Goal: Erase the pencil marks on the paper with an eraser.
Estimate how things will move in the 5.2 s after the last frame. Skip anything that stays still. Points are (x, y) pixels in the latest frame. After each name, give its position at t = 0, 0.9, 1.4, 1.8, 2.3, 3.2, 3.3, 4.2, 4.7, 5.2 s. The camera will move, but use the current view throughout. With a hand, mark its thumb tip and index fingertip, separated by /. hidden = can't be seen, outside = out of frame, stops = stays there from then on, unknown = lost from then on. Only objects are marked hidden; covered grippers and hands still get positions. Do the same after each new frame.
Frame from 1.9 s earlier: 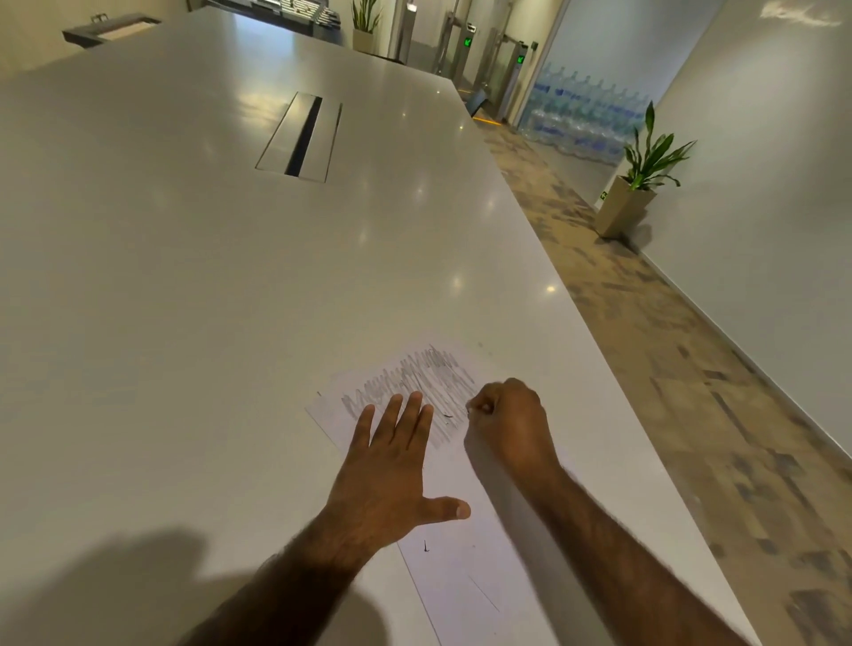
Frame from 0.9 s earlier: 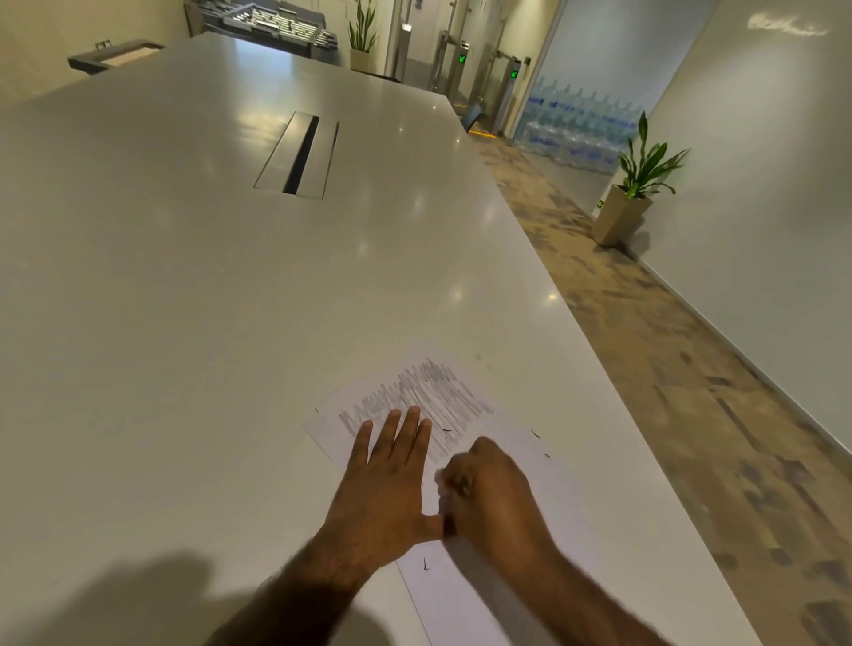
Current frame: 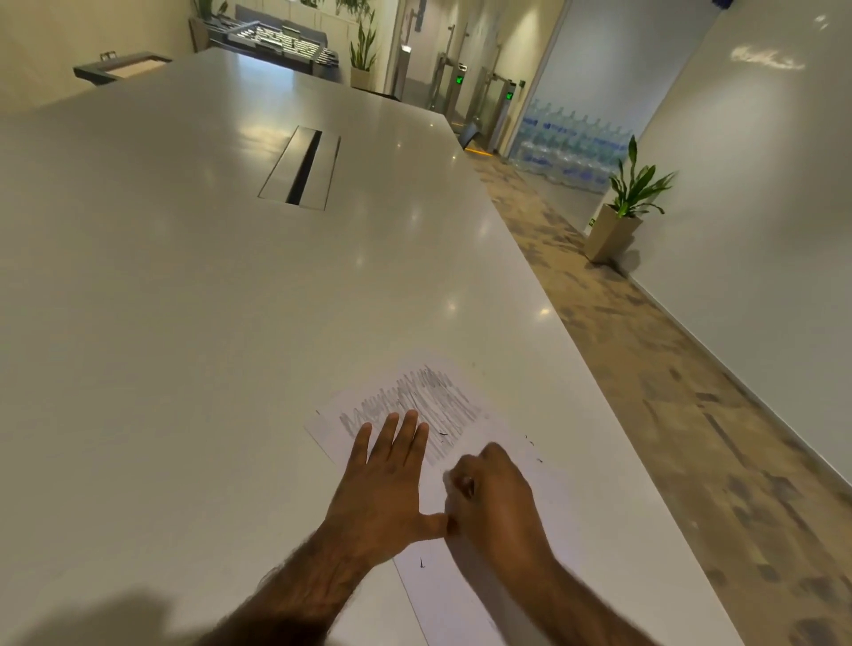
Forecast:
small white eraser: (449, 480) (464, 420) (468, 448) (476, 419) (446, 431) (432, 462) (436, 462) (446, 432) (460, 410) (465, 446)
left hand: (460, 517)/(423, 417) (467, 520)/(424, 416) (464, 519)/(421, 416) (466, 520)/(425, 416) (461, 512)/(422, 415) (457, 510)/(422, 417) (456, 509)/(421, 416) (463, 517)/(424, 419) (465, 520)/(425, 419) (468, 491)/(429, 409)
right hand: (461, 474)/(460, 489) (470, 421)/(466, 427) (480, 449)/(470, 455) (481, 425)/(471, 428) (462, 431)/(449, 437) (445, 465)/(436, 472) (446, 467)/(440, 476) (457, 426)/(443, 432) (462, 407)/(457, 413) (465, 447)/(458, 454)

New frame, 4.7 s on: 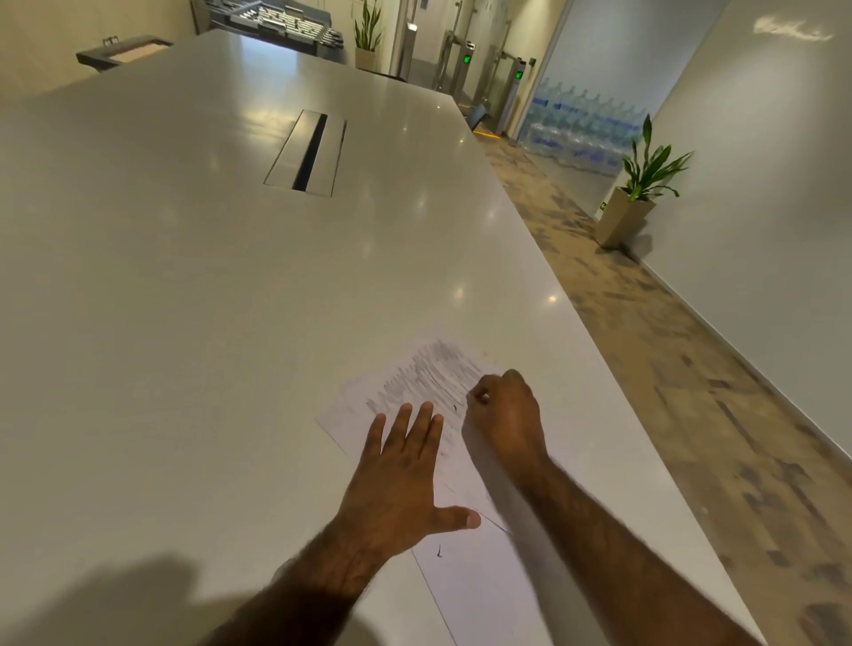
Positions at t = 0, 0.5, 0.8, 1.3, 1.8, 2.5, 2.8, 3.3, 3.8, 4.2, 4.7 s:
small white eraser: (473, 400) (478, 437) (472, 431) (470, 433) (445, 454) (438, 457) (453, 444) (455, 457) (436, 488) (440, 489) (437, 466)
left hand: (478, 510)/(438, 408) (482, 483)/(442, 399) (473, 488)/(441, 403) (456, 500)/(436, 406) (450, 503)/(440, 406) (452, 502)/(439, 405) (454, 503)/(439, 405) (416, 439)/(445, 410) stops
right hand: (474, 396)/(469, 402) (478, 437)/(471, 444) (472, 427)/(470, 429) (468, 429)/(466, 427) (449, 456)/(446, 466) (446, 453)/(444, 461) (447, 453)/(445, 461) (457, 471)/(452, 483) (438, 493)/(430, 503) (447, 484)/(435, 489) (445, 476)/(431, 477)

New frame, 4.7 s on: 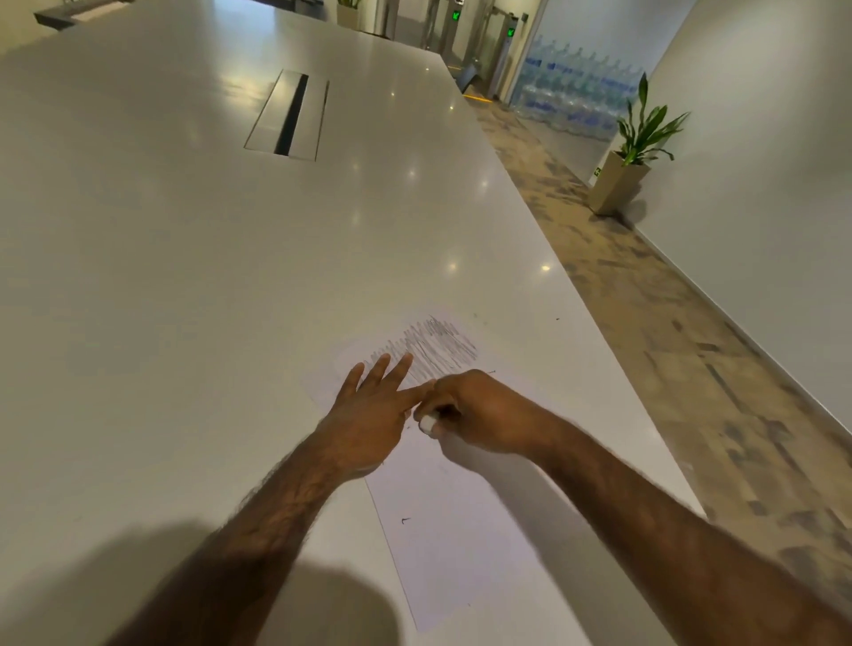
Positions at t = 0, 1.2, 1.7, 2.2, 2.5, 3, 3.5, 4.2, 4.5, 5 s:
small white eraser: (429, 422) (469, 470) (446, 440) (421, 435) (416, 441) (409, 438) (414, 438) (444, 425) (431, 454) (419, 459)
white paper with pencil marks: (450, 450) (446, 470) (439, 486) (433, 477) stops
left hand: (402, 399)/(434, 368) (423, 414)/(423, 360) (449, 469)/(403, 378) (441, 474)/(397, 377) (436, 472)/(385, 376) (435, 474)/(386, 377) (440, 470)/(386, 376) (442, 478)/(406, 380) stops
right hand: (436, 431)/(422, 432) (472, 473)/(461, 432) (444, 440)/(445, 444) (425, 429)/(425, 437) (420, 430)/(421, 443) (416, 425)/(415, 431) (416, 430)/(416, 436) (442, 424)/(444, 433) (432, 450)/(437, 454) (422, 449)/(425, 455)

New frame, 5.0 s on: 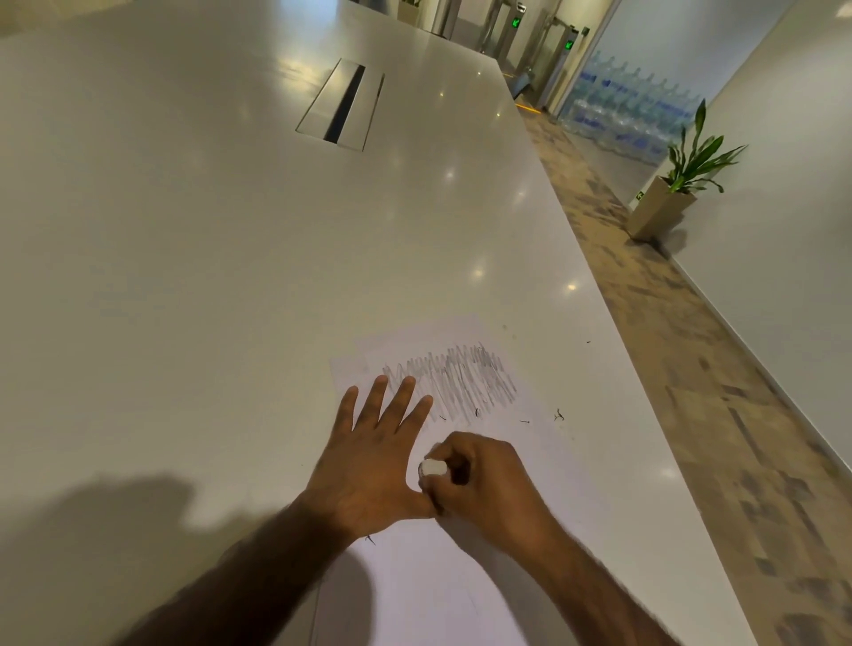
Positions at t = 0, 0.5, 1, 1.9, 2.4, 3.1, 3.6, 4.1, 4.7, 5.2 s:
small white eraser: (433, 468) (441, 455) (481, 435) (452, 426) (448, 441) (483, 417) (471, 420) (486, 406) (467, 414) (464, 416)
left hand: (456, 492)/(431, 386) (459, 492)/(429, 387) (475, 468)/(437, 378) (479, 492)/(438, 378) (477, 489)/(437, 376) (482, 492)/(439, 375) stops
right hand: (436, 457)/(439, 464) (437, 456)/(441, 459) (474, 437)/(476, 441) (452, 416)/(459, 424) (462, 423)/(469, 436) (483, 416)/(483, 415) (472, 427)/(466, 434) (491, 409)/(493, 432) (473, 409)/(469, 433) (477, 407)/(475, 429)

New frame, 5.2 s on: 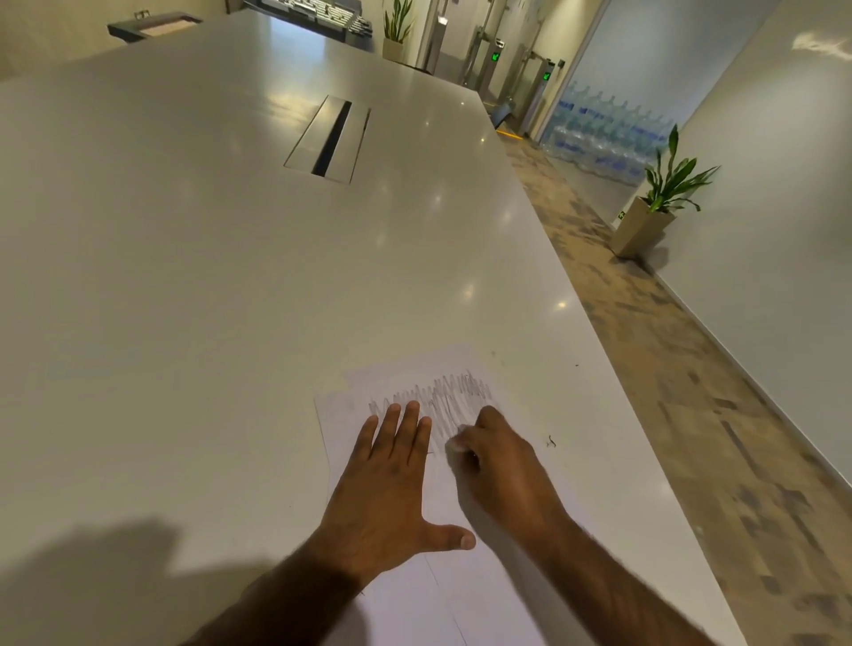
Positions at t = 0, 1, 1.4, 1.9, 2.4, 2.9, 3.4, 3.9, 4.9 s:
small white eraser: (455, 446) (505, 422) (518, 440) (459, 470) (492, 420) (498, 401) (497, 411) (486, 412) (488, 388)
white paper with pencil marks: (438, 512) (438, 512) (442, 508) (441, 500) (437, 492) stops
left hand: (476, 529)/(427, 407) (476, 530)/(425, 407) (487, 495)/(439, 411) (488, 486)/(450, 402) (492, 500)/(443, 418) (493, 499)/(445, 406) stops
right hand: (468, 437)/(466, 460) (509, 423)/(511, 436) (513, 438)/(511, 439) (457, 471)/(448, 467) (499, 414)/(494, 427) (503, 398)/(495, 402) (506, 418)/(500, 432) (492, 409)/(487, 420) (496, 389)/(487, 402)

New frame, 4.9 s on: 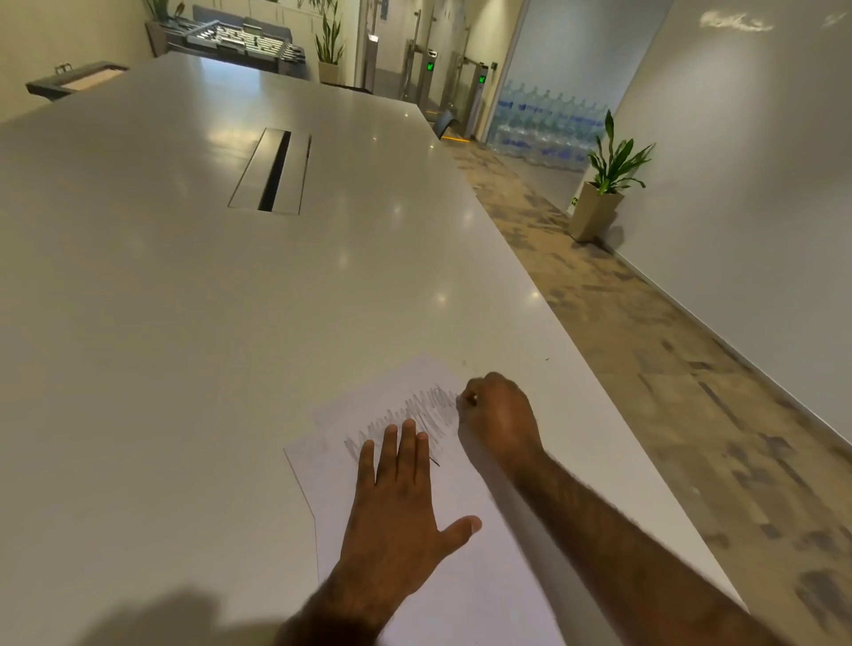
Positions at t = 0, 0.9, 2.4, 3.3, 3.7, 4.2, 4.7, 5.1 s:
small white eraser: (463, 400) (462, 396) (441, 442) (435, 449) (444, 414) (437, 440) (436, 436) (433, 400)
left hand: (482, 514)/(422, 425) (484, 515)/(423, 463) (484, 517)/(428, 428) stops
right hand: (471, 400)/(464, 413) (465, 397)/(459, 403) (446, 441)/(444, 457) (444, 453)/(442, 465) (448, 426)/(445, 440) (444, 438)/(439, 453) (445, 432)/(440, 445) (442, 412)/(436, 425)

